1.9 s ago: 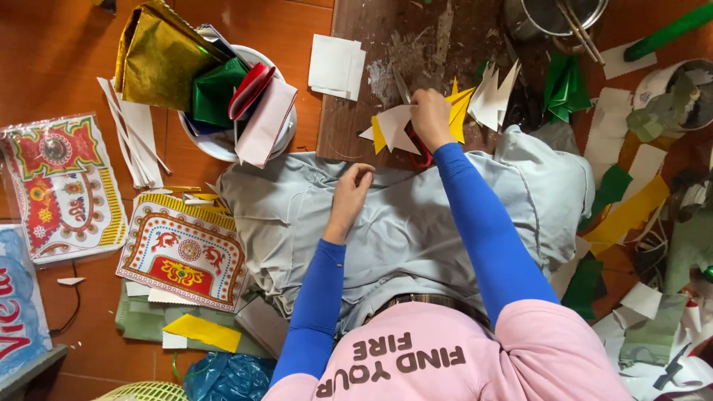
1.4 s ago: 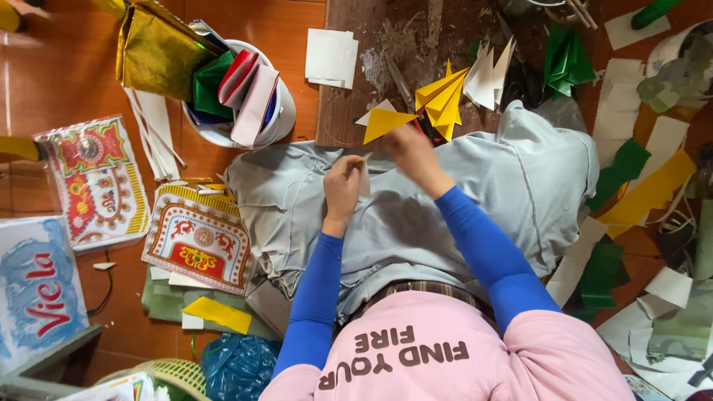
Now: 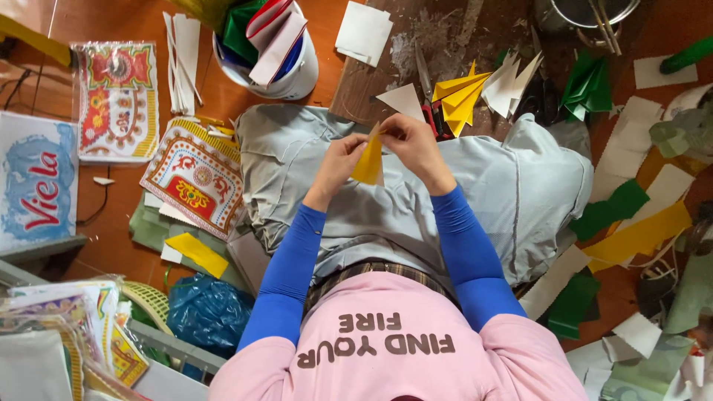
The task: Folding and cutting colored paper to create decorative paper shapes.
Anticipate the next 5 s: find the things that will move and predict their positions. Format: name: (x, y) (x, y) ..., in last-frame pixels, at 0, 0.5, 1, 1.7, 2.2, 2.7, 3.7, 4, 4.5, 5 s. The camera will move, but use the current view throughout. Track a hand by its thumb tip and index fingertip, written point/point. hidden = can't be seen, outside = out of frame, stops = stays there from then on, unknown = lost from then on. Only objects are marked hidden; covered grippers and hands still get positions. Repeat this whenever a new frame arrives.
yellow paper triangle: (370, 159) (374, 160) (373, 162) (372, 162) (368, 145) (351, 151) (334, 172) (353, 138) (360, 135) (370, 124)
left hand: (367, 144)/(374, 142) (373, 145)/(373, 131) (372, 147)/(374, 130) (372, 147)/(373, 132) (365, 145)/(368, 127) (355, 154)/(361, 148) (366, 168)/(368, 184) (367, 152)/(371, 163) (371, 151)/(371, 163) (372, 144)/(374, 160)
right hand: (379, 142)/(378, 134) (383, 132)/(393, 118) (384, 130)/(395, 115) (384, 129)/(393, 116) (394, 116)/(403, 106) (384, 143)/(385, 138) (379, 167)/(371, 169) (372, 146)/(366, 136) (376, 133)/(377, 138) (377, 137)/(375, 137)

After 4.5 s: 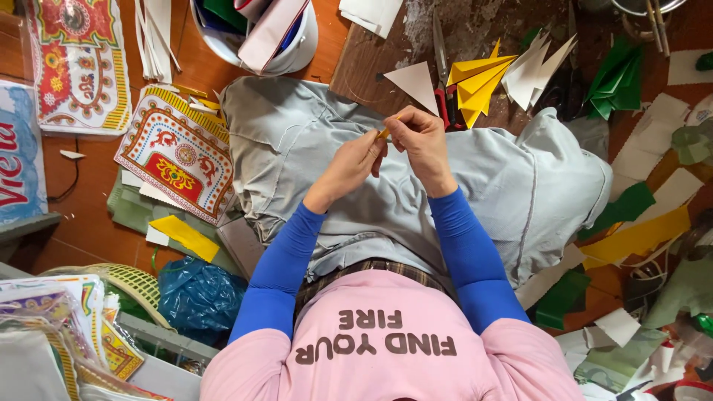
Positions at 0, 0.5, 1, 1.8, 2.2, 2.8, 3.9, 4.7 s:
yellow paper triangle: (382, 135) (390, 122) (397, 132) (501, 76) (506, 67) stops
yellow paper triangle with white back: (416, 82) (416, 82) (416, 82) (416, 82) (439, 81) (415, 122) (399, 108) (394, 144)
left hand: (382, 140)/(380, 153) (382, 132)/(382, 148) (377, 144)/(375, 152) (393, 109)/(401, 108) (405, 117)/(412, 117) (395, 111)/(396, 107) (384, 123)/(392, 116) (374, 135)/(386, 128)
right hand: (389, 121)/(389, 126) (388, 124)/(386, 124) (413, 101)/(414, 109) (482, 85)/(485, 85) (451, 110)/(463, 109) (416, 129)/(426, 106) (423, 124)/(426, 119) (437, 122)/(433, 119)

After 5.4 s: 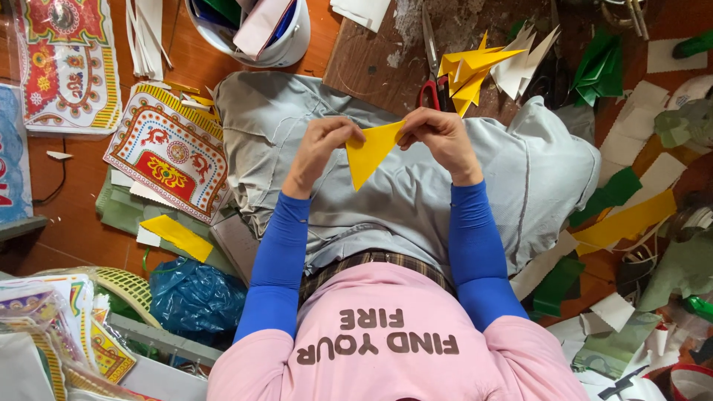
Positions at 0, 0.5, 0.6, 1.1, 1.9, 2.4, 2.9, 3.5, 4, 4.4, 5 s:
yellow paper triangle with white back: (370, 150) (365, 155) (365, 157) (367, 149) (378, 149) (375, 160) (374, 158) (378, 153) (398, 134) (386, 119) (372, 145)
left hand: (349, 130)/(360, 138) (375, 134)/(378, 132) (375, 134)/(377, 132) (371, 126)/(371, 126) (380, 123)/(380, 118) (379, 124)/(380, 122) (377, 124)/(379, 125) (379, 128)/(374, 133) (373, 136)/(372, 137) (370, 124)/(371, 112) (352, 155)/(368, 150)
right hand: (411, 131)/(406, 131) (402, 135)/(393, 136) (403, 136)/(392, 136) (405, 125)/(399, 114) (387, 113)/(384, 112) (386, 113)/(382, 115) (402, 104)/(384, 109) (383, 118)/(385, 123) (419, 98)/(418, 103) (408, 109)/(407, 105) (410, 129)/(406, 128)

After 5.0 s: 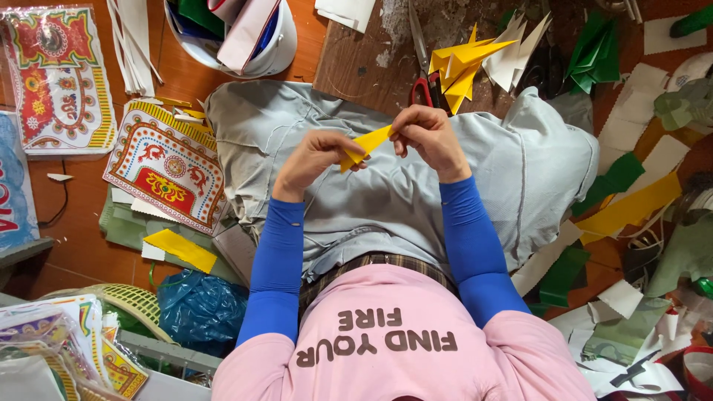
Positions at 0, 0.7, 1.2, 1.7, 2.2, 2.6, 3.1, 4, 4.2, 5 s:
yellow paper triangle with white back: (364, 146) (375, 131) (384, 127) (387, 121) (380, 119) (382, 140) (393, 130) (493, 63) (494, 62) (477, 65)
left hand: (345, 156)/(360, 150) (380, 135)/(381, 143) (385, 133)/(384, 146) (385, 129)/(381, 144) (379, 131)/(376, 133) (377, 130)/(375, 131) (373, 130)/(372, 125) (385, 103)/(392, 104) (387, 103)/(393, 108) (379, 106)/(384, 100)
right hand: (402, 128)/(397, 127) (385, 122)/(377, 105) (393, 107)/(386, 111) (395, 105)/(388, 109) (379, 113)/(380, 117) (387, 109)/(392, 116) (421, 94)/(418, 100) (476, 86)/(471, 86) (465, 92)/(474, 85) (361, 32)/outside

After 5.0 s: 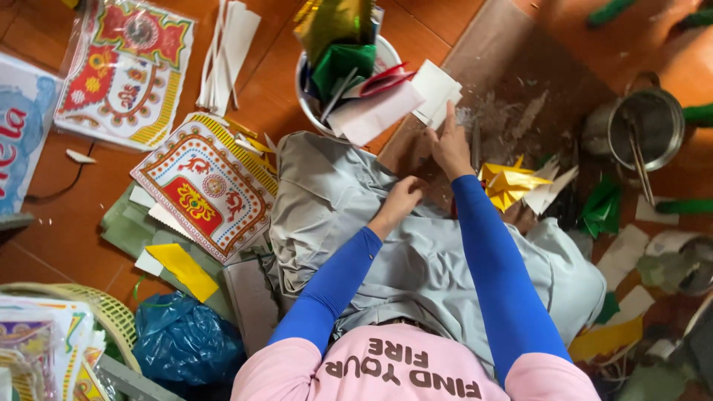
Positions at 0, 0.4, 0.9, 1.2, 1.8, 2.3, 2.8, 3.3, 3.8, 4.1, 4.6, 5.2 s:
stack of white paper squares: (435, 94) (436, 100) (436, 165) (442, 218) (446, 220) (447, 222) (441, 217) (437, 215) (438, 215) (439, 215) (473, 195) (460, 194)
thin stack of white paper squares: hidden hidden hidden hidden hidden hidden hidden hidden hidden hidden (457, 213) (396, 91)
left hand: (422, 189)/(427, 185) (421, 192)/(424, 190) (402, 170)/(413, 172) (437, 186)/(444, 173) (442, 188)/(441, 183) (443, 189)/(443, 183) (432, 185)/(431, 181) (432, 188)/(430, 184) (429, 188)/(427, 183) (428, 186)/(427, 180) (403, 183)/(411, 169) (338, 85)/(352, 67)
right hand: (427, 129)/(449, 99) (431, 115)/(442, 109) (456, 158)/(475, 141) (467, 201)/(481, 185) (485, 198)/(475, 201) (496, 197)/(472, 203) (486, 198)/(469, 196) (473, 191)/(459, 199) (476, 190)/(461, 200) (472, 198)/(462, 199) (502, 191)/(495, 191) (493, 189)/(488, 188)

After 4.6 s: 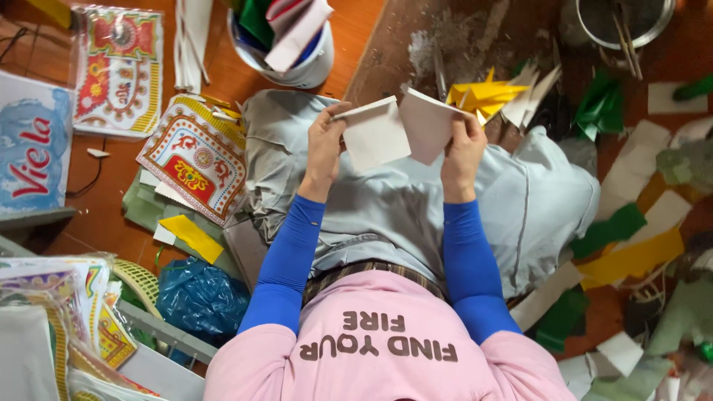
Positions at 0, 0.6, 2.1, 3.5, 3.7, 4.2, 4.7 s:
stack of white paper squares: (429, 126) (417, 127) (402, 133) (398, 128) (401, 135) (400, 142) (401, 141)
thin stack of white paper squares: (374, 135) outside (251, 21) (251, 21) (251, 21) hidden hidden
red-handled scissors: (441, 85) (441, 85) (441, 85) (426, 198) (416, 204) (407, 195) (406, 194)
left hand: (344, 122)/(349, 106) (226, 22)/outside (394, 122)/(398, 119) (383, 124)/(383, 95) (386, 129)/(386, 101) (389, 138)/(388, 110) (390, 138)/(387, 110)
right hand: (457, 114)/(451, 115) (449, 115)/(444, 115) (430, 113)/(424, 118) (438, 217)/(425, 216) (416, 227)/(414, 221) (405, 221)/(413, 211) (404, 218)/(413, 213)

